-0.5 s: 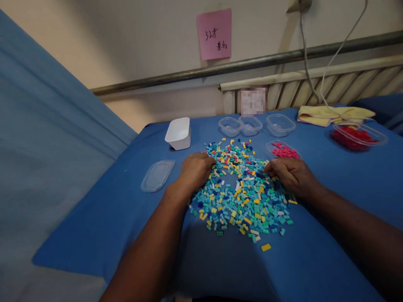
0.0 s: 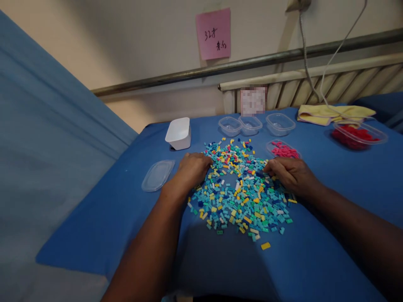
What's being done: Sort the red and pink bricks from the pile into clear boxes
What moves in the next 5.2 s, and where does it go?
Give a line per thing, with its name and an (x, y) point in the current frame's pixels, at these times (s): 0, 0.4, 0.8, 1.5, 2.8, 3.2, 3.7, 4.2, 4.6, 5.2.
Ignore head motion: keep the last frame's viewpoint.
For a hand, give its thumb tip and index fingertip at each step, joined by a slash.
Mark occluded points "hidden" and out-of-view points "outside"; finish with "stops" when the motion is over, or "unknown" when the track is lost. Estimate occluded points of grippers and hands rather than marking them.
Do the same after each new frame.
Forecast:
small pink brick: hidden (236, 164) (249, 172) (285, 147) hidden hidden hidden hidden hidden hidden
left hand: (206, 165)/(210, 168) (240, 164)/(238, 162) (255, 173)/(251, 170) (218, 158)/(219, 157) (193, 159)/(198, 157) (198, 160)/(200, 162) (205, 158)/(208, 158) unknown
right hand: (269, 163)/(266, 174) (253, 177)/(248, 165) (254, 175)/(247, 173) (286, 150)/(283, 148) (256, 171)/(252, 172) (253, 173)/(248, 172) (250, 176)/(251, 179) (256, 173)/(257, 174) (257, 173)/(251, 172) (264, 173)/(259, 173)

